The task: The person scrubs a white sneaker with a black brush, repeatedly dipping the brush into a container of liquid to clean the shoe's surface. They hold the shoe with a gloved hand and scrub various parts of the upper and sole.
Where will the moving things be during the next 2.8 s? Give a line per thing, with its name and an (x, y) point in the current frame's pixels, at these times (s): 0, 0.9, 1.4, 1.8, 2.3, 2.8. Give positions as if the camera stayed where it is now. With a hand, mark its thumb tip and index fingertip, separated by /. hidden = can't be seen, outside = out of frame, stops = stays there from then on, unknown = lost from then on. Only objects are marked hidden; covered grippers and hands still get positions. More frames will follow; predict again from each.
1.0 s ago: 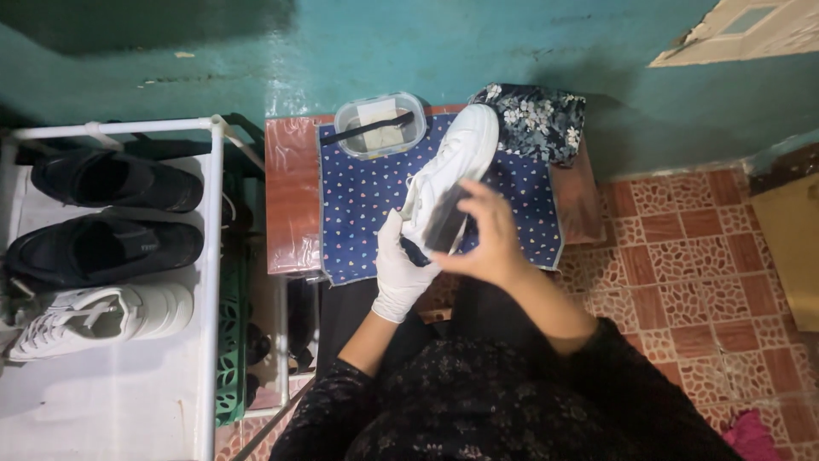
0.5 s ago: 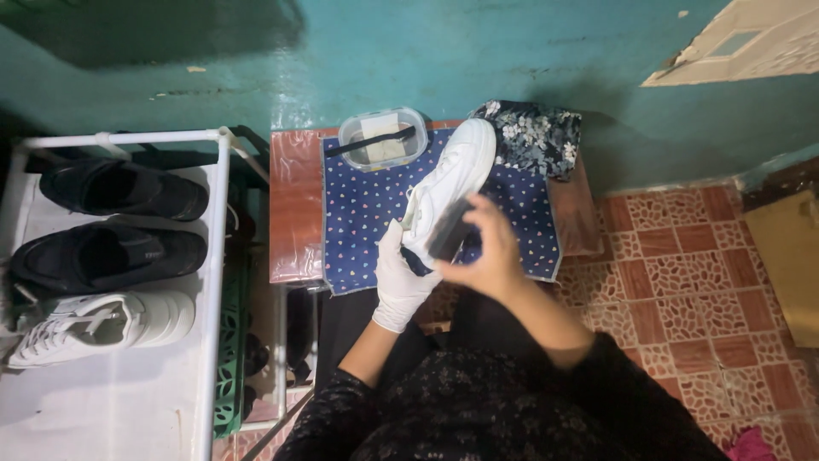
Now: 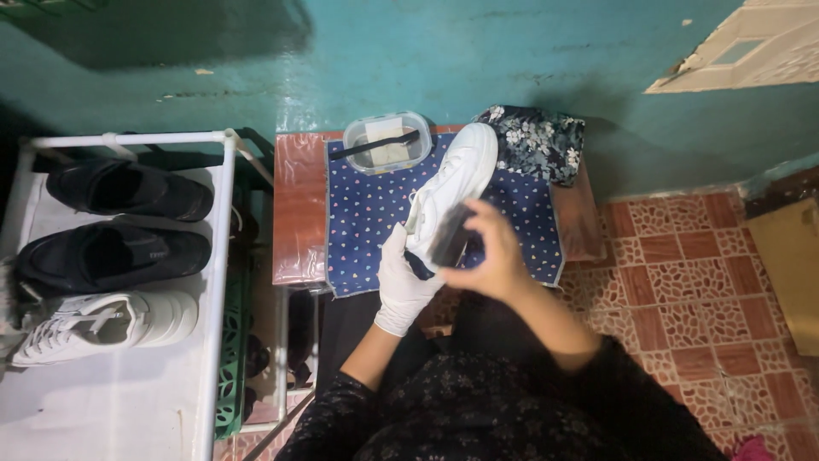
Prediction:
white sneaker: (452, 191) (462, 205) (462, 205) (464, 205) stops
black scrub brush: (452, 236) (509, 163) (498, 171) (505, 163) (517, 174) (504, 167)
left hand: (451, 274)/(398, 225) (455, 262)/(437, 231) (452, 268)/(426, 229) (455, 266)/(430, 232) (455, 267)/(456, 244) (452, 265)/(465, 247)
right hand: (435, 269)/(464, 226) (484, 180)/(527, 144) (479, 198)/(521, 153) (482, 185)/(522, 142) (506, 188)/(550, 152) (485, 189)/(518, 142)

